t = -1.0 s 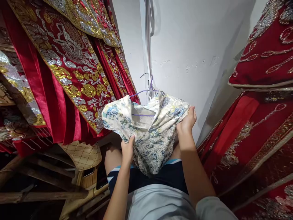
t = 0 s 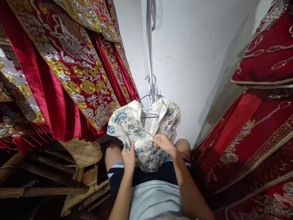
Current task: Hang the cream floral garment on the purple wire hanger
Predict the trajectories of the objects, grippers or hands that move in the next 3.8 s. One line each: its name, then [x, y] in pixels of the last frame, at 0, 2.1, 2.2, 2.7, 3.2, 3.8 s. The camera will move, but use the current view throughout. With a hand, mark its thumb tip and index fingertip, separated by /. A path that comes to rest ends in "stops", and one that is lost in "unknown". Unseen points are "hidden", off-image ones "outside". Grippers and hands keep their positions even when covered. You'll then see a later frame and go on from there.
cream floral garment: [145, 134] [149, 135] [151, 138] [154, 151] [161, 151] [146, 139]
right hand: [153, 140]/[155, 145] [155, 134]/[156, 138] [156, 135]/[157, 139] [151, 131]/[148, 139] [163, 148]/[157, 140] [157, 112]/[157, 114]

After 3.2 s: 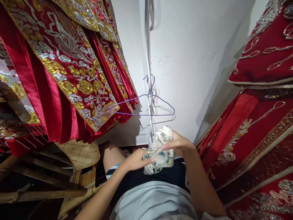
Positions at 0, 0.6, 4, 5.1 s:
cream floral garment: [160, 152] [145, 139] [141, 132] [149, 128]
left hand: [154, 159]/[153, 161] [124, 140]/[123, 143] unknown
right hand: [162, 149]/[156, 141] [156, 113]/[156, 114] [152, 145]/[155, 151] [153, 145]/[153, 150]

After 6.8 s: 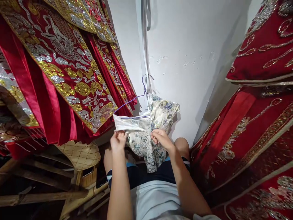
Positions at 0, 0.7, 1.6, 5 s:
cream floral garment: [150, 133] [150, 154] [141, 140] [146, 132]
left hand: [122, 126]/[121, 130] [151, 132]/[155, 133] [123, 133]/[122, 135] [132, 141]/[141, 138]
right hand: [151, 133]/[153, 138] [149, 143]/[147, 143] [160, 114]/[163, 118] [158, 137]/[156, 142]

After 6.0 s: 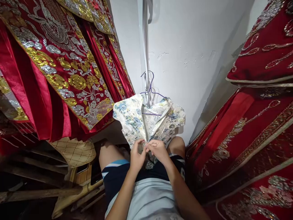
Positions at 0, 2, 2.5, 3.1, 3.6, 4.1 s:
cream floral garment: [146, 125] [155, 139] [148, 152] [140, 142] [144, 141] [145, 139]
purple wire hanger: [149, 104] [149, 104] [149, 104] [149, 104] [149, 104] [156, 103]
left hand: [142, 147]/[140, 143] [133, 124]/[134, 126] [148, 132]/[152, 128] [124, 142]/[121, 143] [128, 122]/[120, 128] [137, 112]/[134, 113]
right hand: [145, 145]/[147, 149] [158, 144]/[162, 148] [150, 130]/[142, 140] [152, 115]/[150, 112] [166, 115]/[171, 118] [159, 118]/[164, 123]

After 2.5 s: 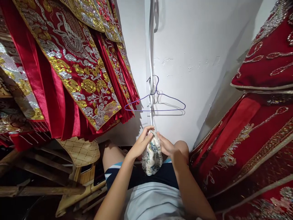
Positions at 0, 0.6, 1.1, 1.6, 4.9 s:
cream floral garment: [152, 154] [143, 144] [148, 143] [148, 141] [142, 133]
purple wire hanger: [155, 103] [155, 103] [155, 103] [161, 106] [150, 106]
left hand: [152, 134]/[156, 130] [128, 143]/[125, 144] [132, 124]/[125, 130] [141, 114]/[139, 115] [137, 142]/[140, 139]
right hand: [154, 132]/[146, 141] [156, 118]/[154, 114] [170, 117]/[175, 121] [163, 121]/[168, 125] [156, 139]/[156, 143]

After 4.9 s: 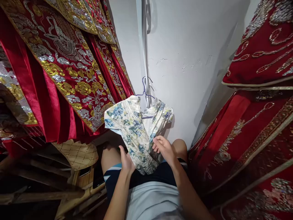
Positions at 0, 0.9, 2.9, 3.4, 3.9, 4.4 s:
cream floral garment: [139, 133] [147, 128] [155, 144] [158, 154] [142, 143] [146, 143]
purple wire hanger: [145, 106] [145, 106] [145, 106] [145, 106] [145, 106] [152, 106]
left hand: [135, 143]/[138, 140] [150, 148]/[149, 151] [145, 129]/[147, 132] [152, 147]/[150, 154] [121, 138]/[118, 136] [129, 113]/[130, 113]
right hand: [153, 139]/[153, 143] [147, 138]/[147, 143] [158, 135]/[161, 143] [156, 151]/[152, 146] [156, 119]/[153, 119] [160, 119]/[159, 121]

